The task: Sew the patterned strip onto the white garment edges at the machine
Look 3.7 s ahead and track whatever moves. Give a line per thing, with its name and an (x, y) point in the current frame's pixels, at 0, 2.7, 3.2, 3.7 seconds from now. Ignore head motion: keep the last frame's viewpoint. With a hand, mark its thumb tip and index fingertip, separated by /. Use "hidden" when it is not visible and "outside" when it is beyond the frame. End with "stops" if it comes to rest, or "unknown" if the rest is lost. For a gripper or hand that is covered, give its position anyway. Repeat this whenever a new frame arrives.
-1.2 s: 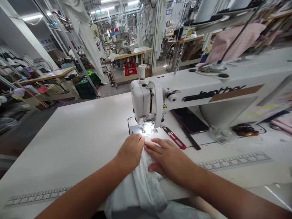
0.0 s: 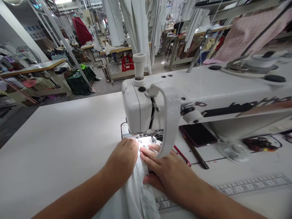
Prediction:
white garment with pale green patterned strip: (137, 189) outside outside outside
left hand: (135, 150)/(140, 151) outside outside unknown
right hand: (143, 177)/(140, 155) outside unknown

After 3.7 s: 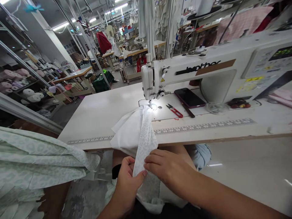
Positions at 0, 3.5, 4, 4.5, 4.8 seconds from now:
white garment with pale green patterned strip: (141, 152) (140, 125) (139, 117) (137, 117) (136, 117)
left hand: (148, 168)/(136, 161) (163, 132)/(166, 129) (155, 116)/(159, 114) (157, 126)/(160, 122) (156, 125)/(159, 122)

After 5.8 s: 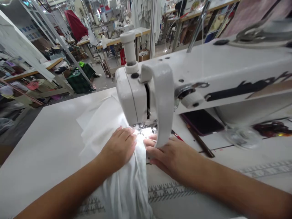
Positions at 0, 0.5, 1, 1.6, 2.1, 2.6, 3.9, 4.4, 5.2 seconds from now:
white garment with pale green patterned strip: (116, 164) (117, 175) (111, 188) (108, 192) (102, 216) (105, 212) (105, 182) (116, 172) (130, 186)
left hand: (135, 145)/(138, 141) (132, 207)/(137, 185) (110, 210)/(124, 213) (95, 216)/(114, 211) outside outside (161, 200)/(161, 204) (169, 194)/(162, 196) outside
right hand: (151, 162)/(149, 160) (144, 197)/(142, 204) (144, 204)/(134, 185) outside outside outside outside (177, 186)/(172, 172) outside

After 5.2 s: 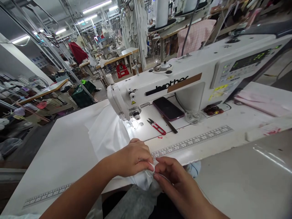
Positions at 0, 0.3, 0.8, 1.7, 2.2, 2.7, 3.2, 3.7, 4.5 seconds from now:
white garment with pale green patterned strip: (121, 146) (119, 143) (124, 152) (116, 156) (114, 150) (115, 145) (115, 145) (113, 135) (112, 137)
left hand: (156, 167)/(152, 170) (157, 172)/(146, 168) (125, 157)/(122, 136) (138, 144)/(137, 135) (138, 143)/(140, 138) (135, 139)/(137, 139) (140, 157)/(144, 159) (136, 141)/(139, 141) (129, 129)/(129, 132)
right hand: (158, 170)/(155, 162) (155, 167)/(147, 170) (158, 174)/(149, 174) (149, 182)/(145, 180) (151, 171)/(144, 172) (147, 162)/(141, 158) (151, 167)/(144, 159) (146, 146)/(141, 145) unknown

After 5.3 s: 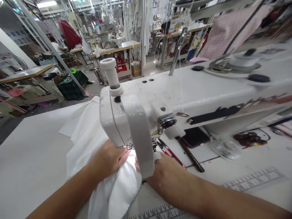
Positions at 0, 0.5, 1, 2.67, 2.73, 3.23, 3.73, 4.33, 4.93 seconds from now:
white garment with pale green patterned strip: (100, 170) (100, 167) (105, 167) (104, 170) (103, 171) (106, 181) (2, 209) (64, 183) (64, 184)
left hand: (126, 151)/(121, 157) (127, 151)/(129, 151) (129, 169)/(132, 154) (130, 164)/(131, 147) (128, 168)/(131, 152) unknown
right hand: (146, 173)/(145, 180) (145, 173)/(142, 174) (156, 169)/(148, 171) (151, 162)/(137, 157) (150, 162)/(137, 157) (146, 167)/(133, 160) (142, 182)/(136, 166) (138, 198)/(132, 162) (139, 172)/(131, 170)

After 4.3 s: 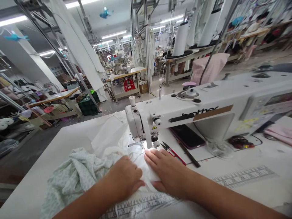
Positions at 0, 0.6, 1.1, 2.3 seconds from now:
white garment with pale green patterned strip: (100, 164) (102, 164) (102, 159) (106, 155)
left hand: (147, 185)/(141, 179) (154, 192)/(147, 161) (138, 160)/(142, 161) (145, 175)/(146, 154)
right hand: (149, 182)/(144, 157) (149, 164)/(144, 163) (156, 159)/(146, 158) (154, 162)/(147, 160)

